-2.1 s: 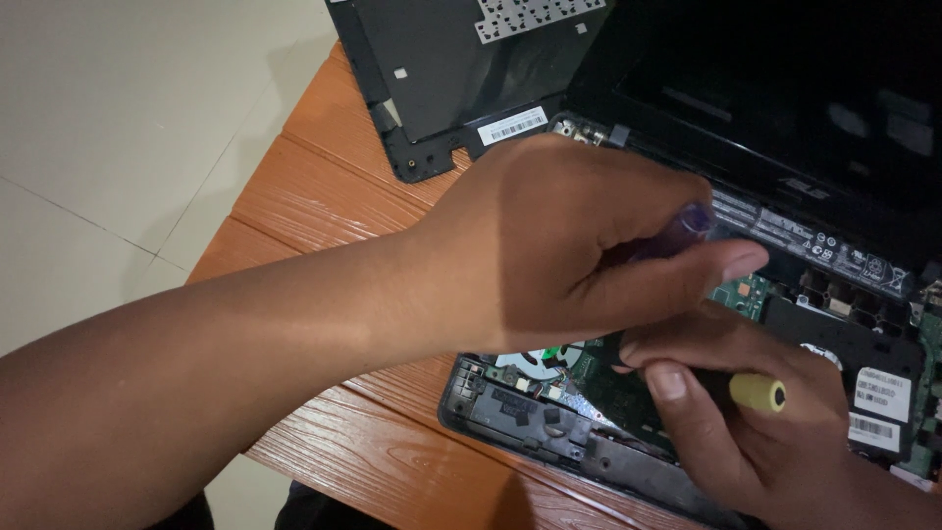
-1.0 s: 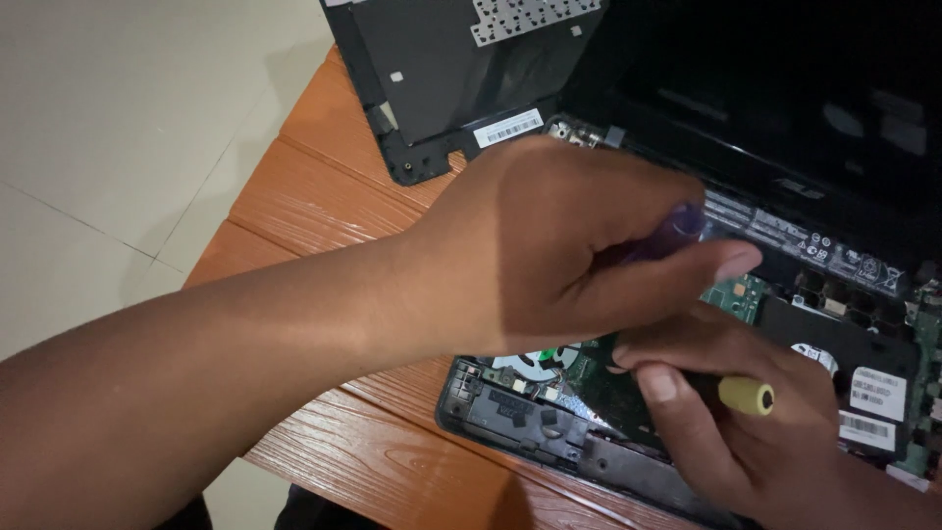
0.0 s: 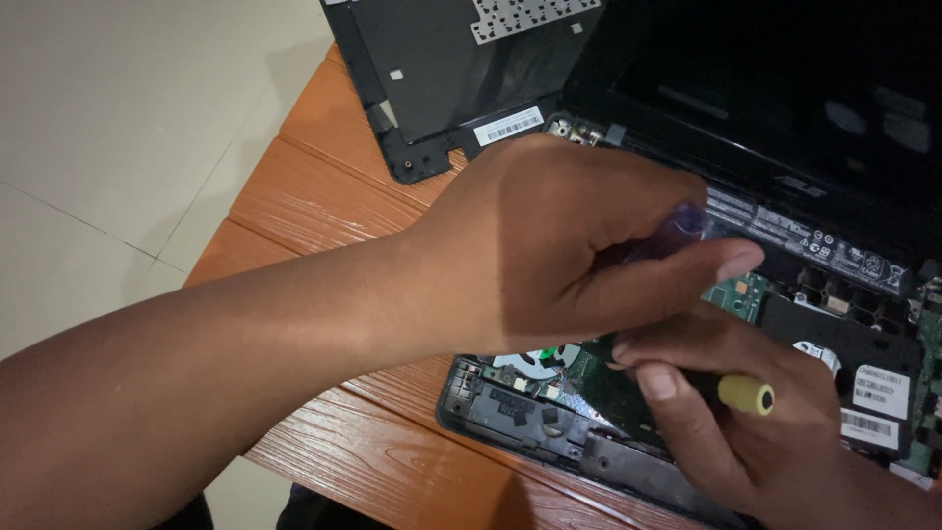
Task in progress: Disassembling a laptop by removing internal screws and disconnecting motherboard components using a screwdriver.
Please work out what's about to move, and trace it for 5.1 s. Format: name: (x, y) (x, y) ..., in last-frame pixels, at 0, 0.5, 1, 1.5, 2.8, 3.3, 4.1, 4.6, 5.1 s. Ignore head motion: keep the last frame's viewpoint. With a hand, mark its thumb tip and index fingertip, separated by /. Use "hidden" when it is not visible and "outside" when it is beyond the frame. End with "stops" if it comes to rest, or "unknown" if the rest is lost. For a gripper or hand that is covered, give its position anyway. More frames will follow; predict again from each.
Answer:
purple translucent flashlight: (670, 233) (662, 212) (663, 212) (664, 214) (664, 216) (662, 217) (668, 238) stops
left hand: (733, 263)/(605, 272) (730, 230)/(608, 253) (731, 233)/(606, 253) (730, 234)/(606, 254) (733, 237)/(612, 255) (724, 240)/(617, 260) (735, 264)/(609, 278) (736, 276)/(607, 280) (735, 272)/(608, 278)

